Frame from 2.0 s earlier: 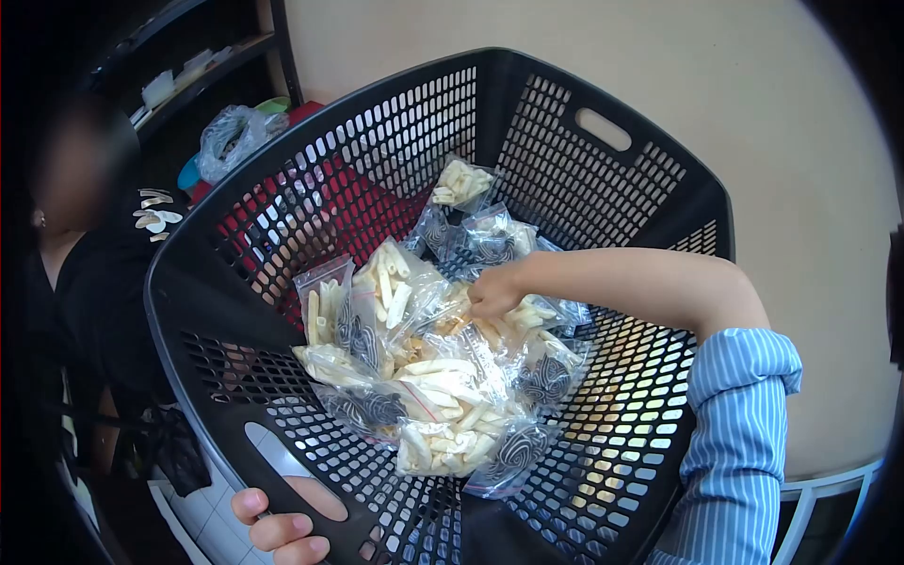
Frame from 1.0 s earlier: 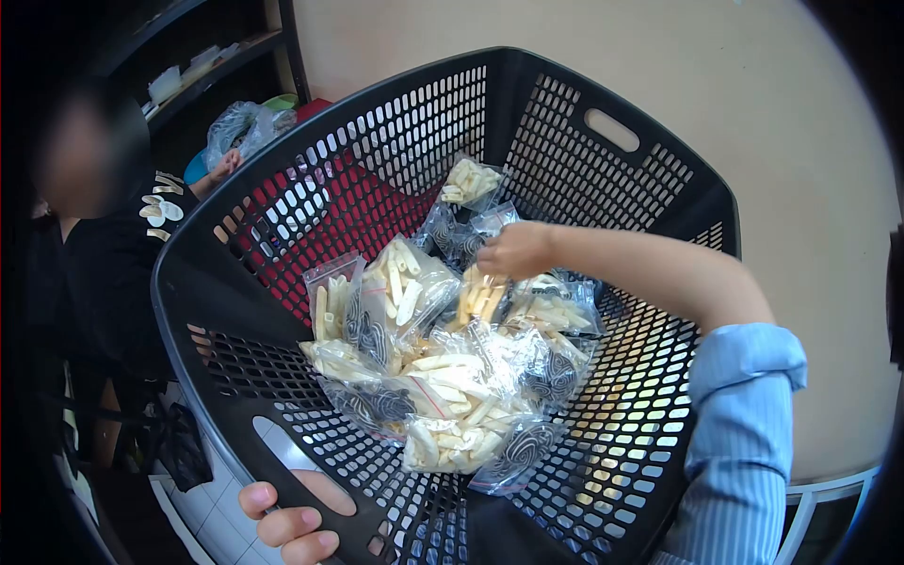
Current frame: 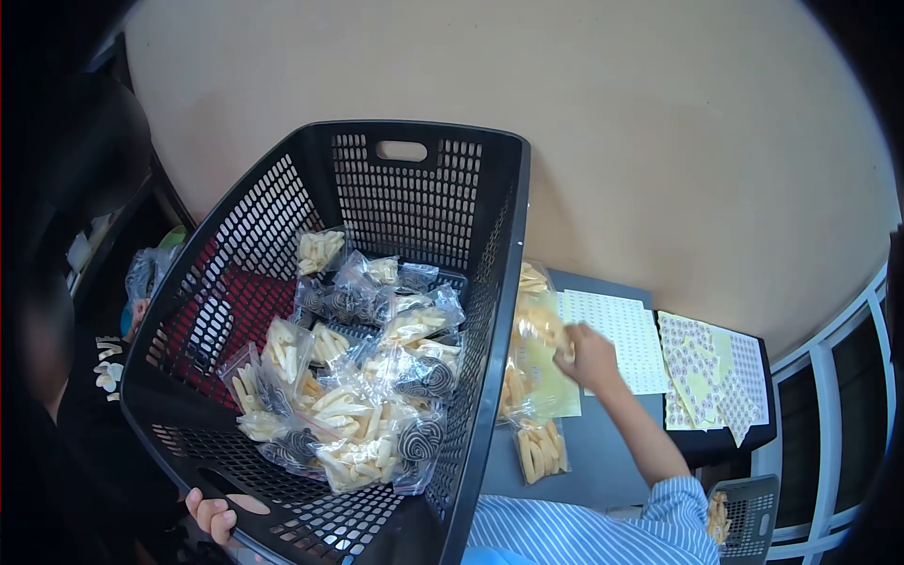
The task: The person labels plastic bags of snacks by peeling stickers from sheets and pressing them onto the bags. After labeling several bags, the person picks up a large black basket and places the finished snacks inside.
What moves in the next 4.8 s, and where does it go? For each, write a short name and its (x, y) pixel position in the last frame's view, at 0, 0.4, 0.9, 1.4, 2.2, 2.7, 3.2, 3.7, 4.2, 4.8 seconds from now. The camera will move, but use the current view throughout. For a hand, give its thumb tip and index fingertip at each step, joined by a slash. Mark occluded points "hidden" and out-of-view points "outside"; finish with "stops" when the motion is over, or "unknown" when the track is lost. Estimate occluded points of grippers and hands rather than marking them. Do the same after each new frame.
large black plastic basket: (339, 339) (330, 349) (309, 355) (311, 358) (326, 380) stops
bag of orange snack sticks: (537, 325) (552, 380) hidden hidden hidden hidden hidden hidden hidden hidden
zip bag of thick yellow snack sticks: hidden hidden hidden (314, 397) (193, 243) (175, 354) (176, 357) stops
bag of dark spiral snacks: hidden hidden hidden hidden (225, 253) (145, 262) hidden hidden hidden hidden
bag of pale snack sticks: (359, 460) (359, 460) (359, 460) (359, 460) (359, 460) (359, 460) (359, 460) (359, 460) (358, 402) (332, 404)
left hand: (265, 552)/(225, 512) (259, 552)/(235, 519) (259, 557)/(240, 515) (257, 543)/(253, 519) (102, 355)/(100, 336) (161, 346)/(153, 340) (161, 348)/(153, 342) stops
right hand: (562, 353)/(572, 332) (556, 362)/(570, 342) (327, 353)/(332, 343) (295, 391)/(300, 392) (184, 213)/(191, 216) (291, 426)/(291, 388) (314, 367)/(316, 369) (282, 381)/(279, 360) (382, 392)/(357, 381) (395, 427)/(347, 435)

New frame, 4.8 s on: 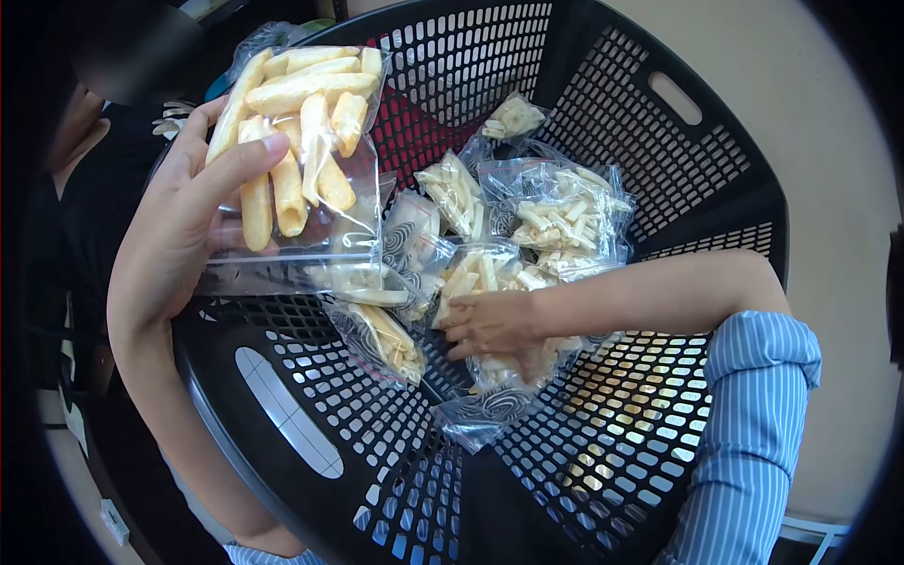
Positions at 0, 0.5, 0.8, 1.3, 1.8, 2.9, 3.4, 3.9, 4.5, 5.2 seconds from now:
zip bag of thick yellow snack sticks: (299, 162) (295, 163) (297, 164) (293, 160) (296, 162) (293, 164) (296, 166) (294, 145) (255, 86) outside
bunch of yellow snack stick bags: hidden (500, 316) (500, 316) (506, 314) (502, 315) (487, 363) (530, 337) (675, 223) (792, 411) (659, 329)
bag of pale snack sticks: (508, 346) (615, 180) (577, 190) stops
left hand: (283, 133)/(265, 112) (284, 130)/(265, 105) (281, 128)/(263, 105) (278, 131)/(259, 106) (277, 129)/(267, 100) (274, 137)/(265, 105) (277, 132)/(268, 109) (270, 131)/(262, 107) (184, 102)/(253, 83) outside
right hand: (509, 373)/(449, 351) (563, 215)/(552, 193) (557, 332)/(545, 313) (524, 316)/(547, 268) (492, 287)/(503, 287) (462, 375)/(467, 349) (513, 332)/(515, 337) (664, 202)/(618, 182) (807, 378)/(796, 362) (689, 325)/(696, 325)

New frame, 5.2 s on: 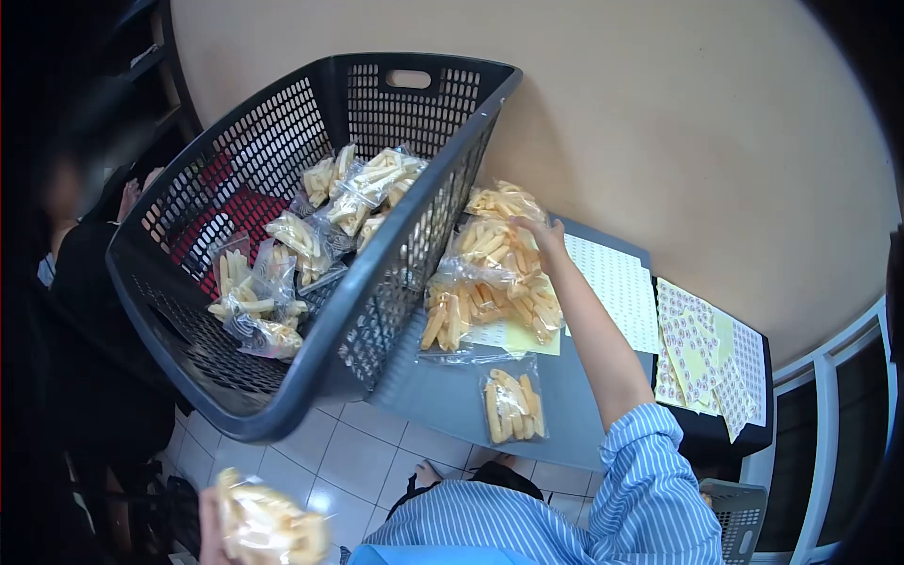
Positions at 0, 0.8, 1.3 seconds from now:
zip bag of thick yellow snack sticks: (268, 525) (603, 332) (619, 348)
bunch of yellow snack stick bags: (494, 240) (524, 242) (524, 242)
left hand: outside/(235, 479) (570, 311)/(572, 304) (620, 334)/(622, 326)
right hand: (515, 218)/(544, 223) (614, 351)/(625, 342) (631, 340)/(633, 331)

